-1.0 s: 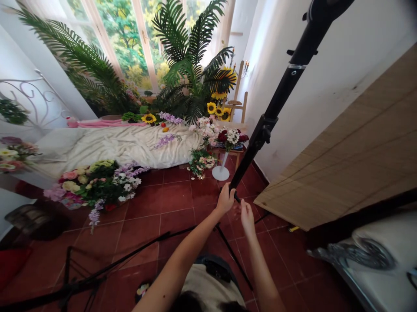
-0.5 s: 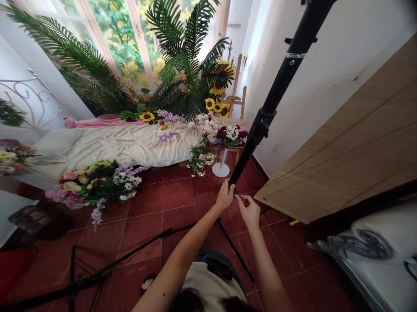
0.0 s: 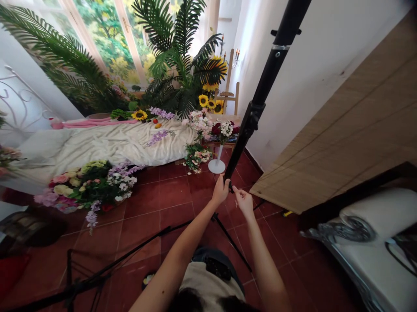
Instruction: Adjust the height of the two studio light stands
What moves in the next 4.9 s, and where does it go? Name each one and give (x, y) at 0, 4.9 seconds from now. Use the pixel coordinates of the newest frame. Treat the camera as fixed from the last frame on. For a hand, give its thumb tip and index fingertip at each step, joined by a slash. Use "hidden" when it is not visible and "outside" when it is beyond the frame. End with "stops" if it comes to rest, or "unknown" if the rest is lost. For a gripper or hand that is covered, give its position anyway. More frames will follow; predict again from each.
left hand: (228, 180)/(229, 177) outside
right hand: (234, 188)/(235, 197) outside

